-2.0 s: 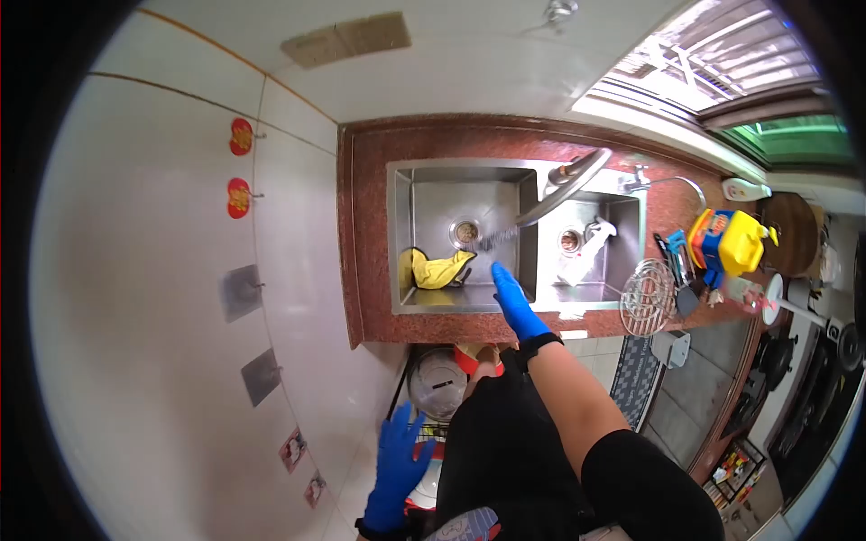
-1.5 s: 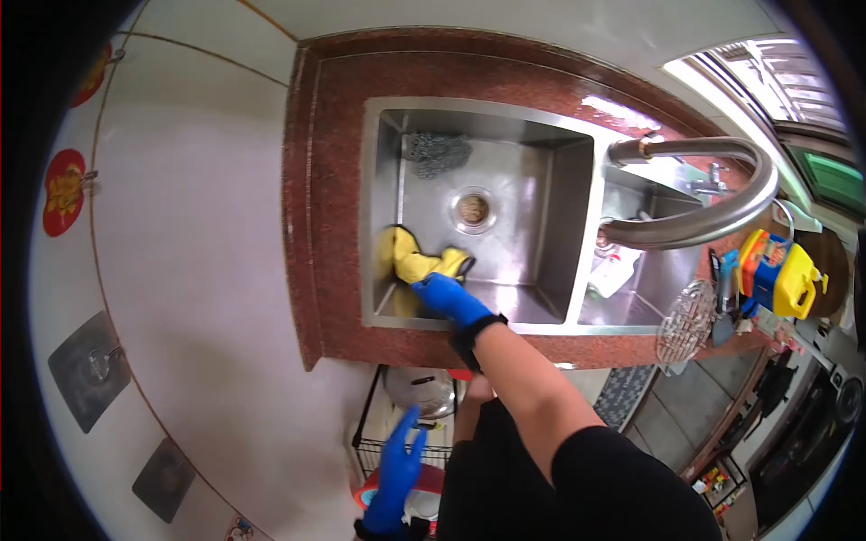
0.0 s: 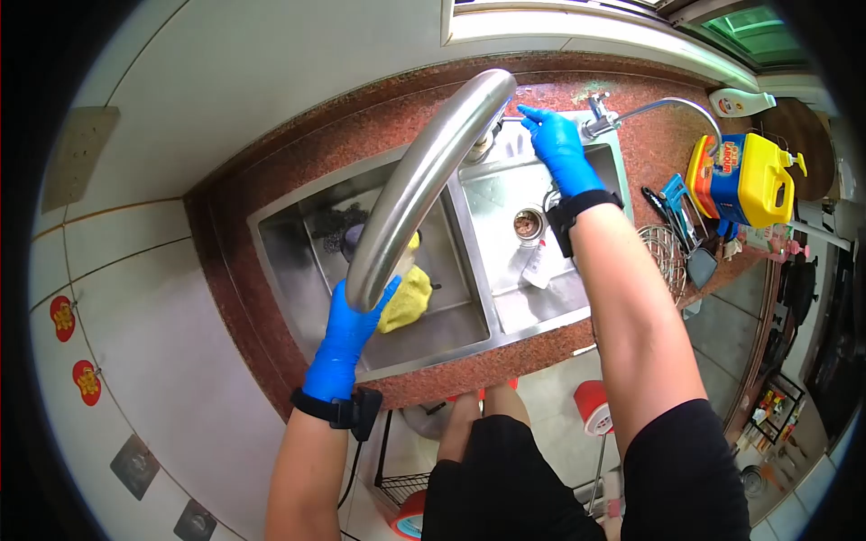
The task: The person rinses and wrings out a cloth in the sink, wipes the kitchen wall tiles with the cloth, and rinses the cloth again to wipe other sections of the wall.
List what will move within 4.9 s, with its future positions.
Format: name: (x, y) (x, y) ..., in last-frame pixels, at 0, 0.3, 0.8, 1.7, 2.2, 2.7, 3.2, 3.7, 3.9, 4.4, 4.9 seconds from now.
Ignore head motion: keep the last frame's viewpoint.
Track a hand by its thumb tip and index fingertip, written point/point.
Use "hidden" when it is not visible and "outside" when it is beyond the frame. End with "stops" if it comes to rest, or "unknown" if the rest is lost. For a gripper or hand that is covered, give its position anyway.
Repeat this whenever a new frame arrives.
yellow and gray cloth: (398, 287) (389, 256) (411, 276) (405, 275) (402, 288) (378, 301) (416, 287) (400, 291) (403, 316) (367, 518) (349, 485)
left hand: (388, 286)/(379, 269) (391, 286)/(382, 269) (392, 273)/(372, 255) (376, 260)/(399, 249) (369, 272)/(397, 253) (368, 272)/(385, 251) (386, 239)/(422, 231) (370, 265)/(401, 256) (379, 293)/(415, 282) (381, 493)/(424, 468) (456, 397)/(445, 378)
right hand: (527, 123)/(527, 107) (412, 256)/(400, 216) (416, 289)/(422, 266) (408, 236)/(408, 230) (387, 270)/(391, 238) (365, 285)/(383, 235) (397, 227)/(393, 222) (527, 132)/(523, 135) (477, 187)/(478, 178) (347, 491)/(313, 454) (308, 413)/(337, 402)

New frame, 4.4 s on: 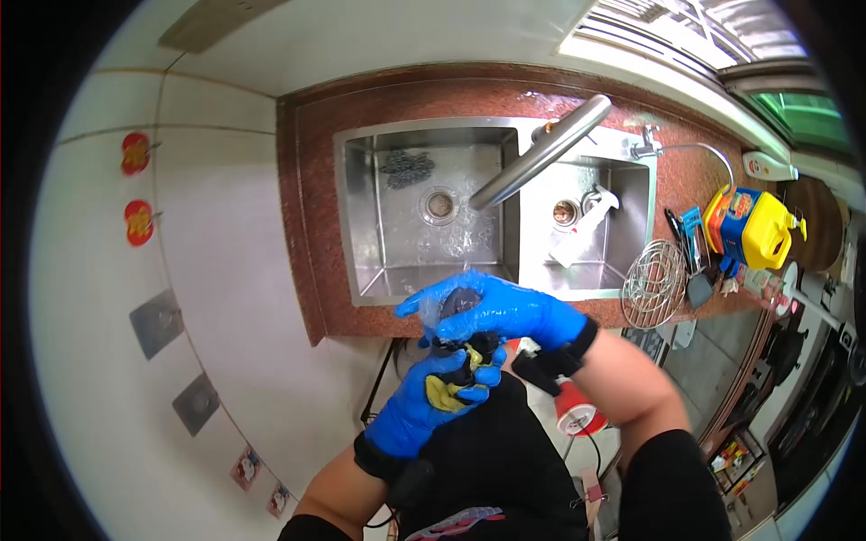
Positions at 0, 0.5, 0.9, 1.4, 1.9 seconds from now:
yellow and gray cloth: (457, 354) (451, 318) (447, 294) outside hidden
left hand: (456, 350)/(492, 337) (507, 307)/(498, 293) (476, 316)/(450, 291) outside unknown
right hand: (447, 329)/(407, 308) (410, 275)/(428, 277) (452, 268)/(456, 254) (453, 519)/(446, 478) unknown

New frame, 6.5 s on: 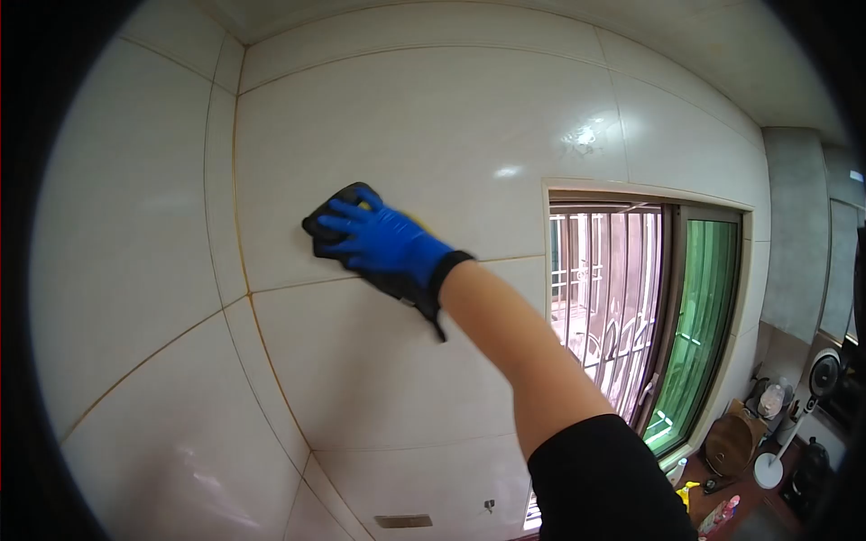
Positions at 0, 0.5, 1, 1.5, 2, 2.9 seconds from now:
yellow and gray cloth: hidden hidden (488, 185) (649, 187) (505, 159) (459, 122)

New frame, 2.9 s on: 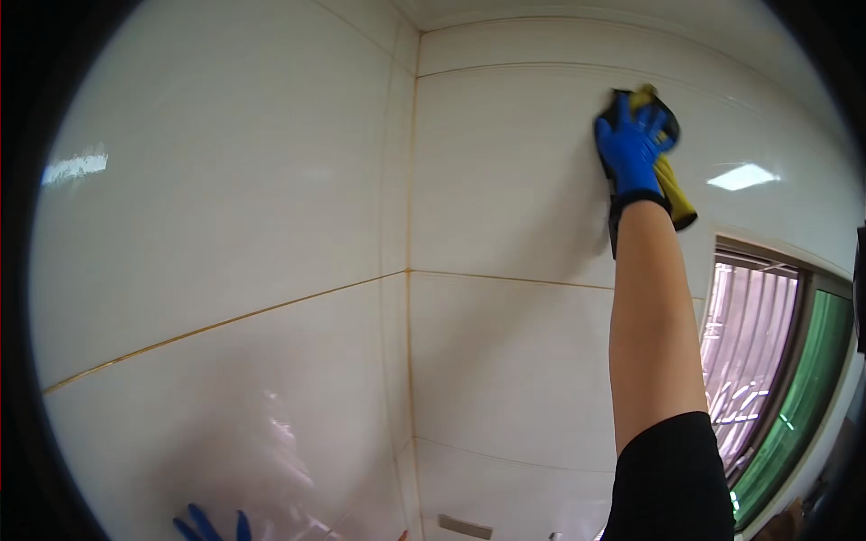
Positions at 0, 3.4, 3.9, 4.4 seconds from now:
yellow and gray cloth: (647, 149) hidden outside hidden

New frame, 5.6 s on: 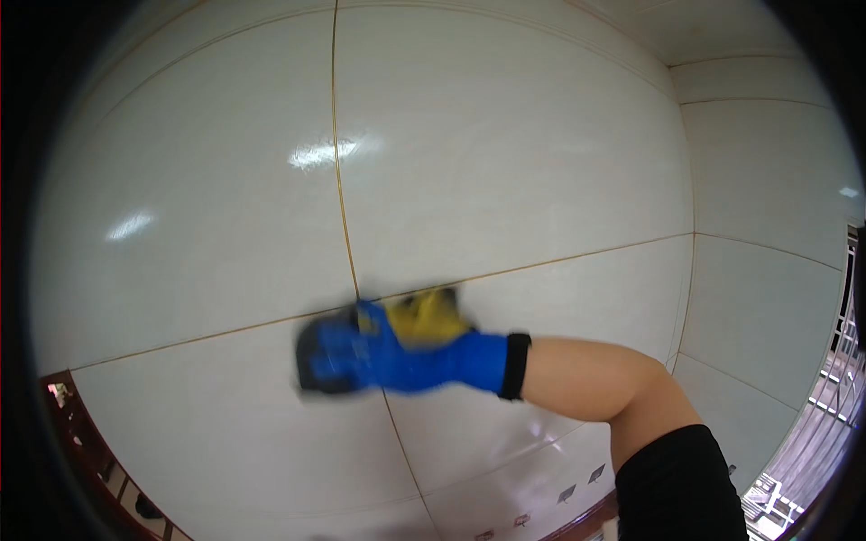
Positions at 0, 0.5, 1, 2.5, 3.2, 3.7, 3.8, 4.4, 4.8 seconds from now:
yellow and gray cloth: hidden hidden (430, 446) outside outside outside (207, 521) (93, 276) (205, 231)

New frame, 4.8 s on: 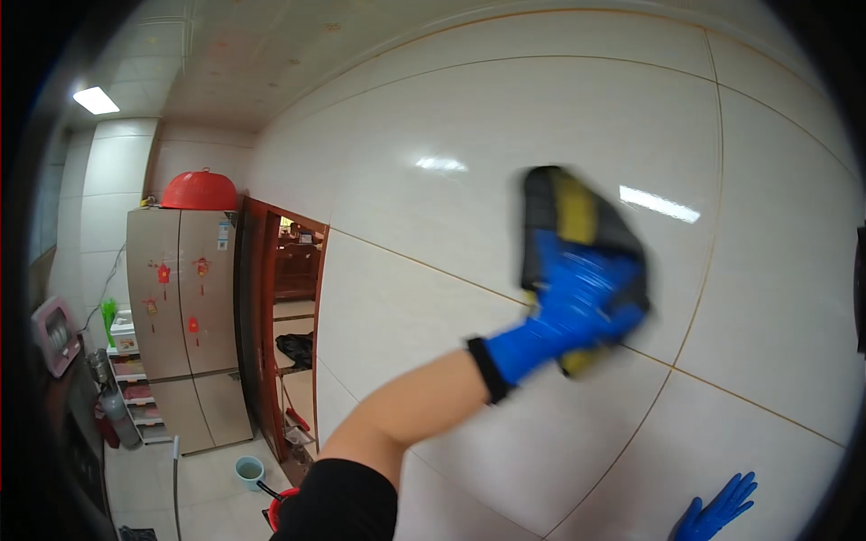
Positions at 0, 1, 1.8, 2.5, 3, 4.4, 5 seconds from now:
yellow and gray cloth: (582, 257) (508, 226) (499, 223) (723, 123) (765, 465) (405, 442) (346, 384)
left hand: (611, 307)/(614, 270) (541, 241)/(524, 194) (517, 237)/(499, 204) (749, 139)/(732, 93) (751, 495)/(770, 482) (435, 424)/(420, 401) (357, 337)/(349, 324)

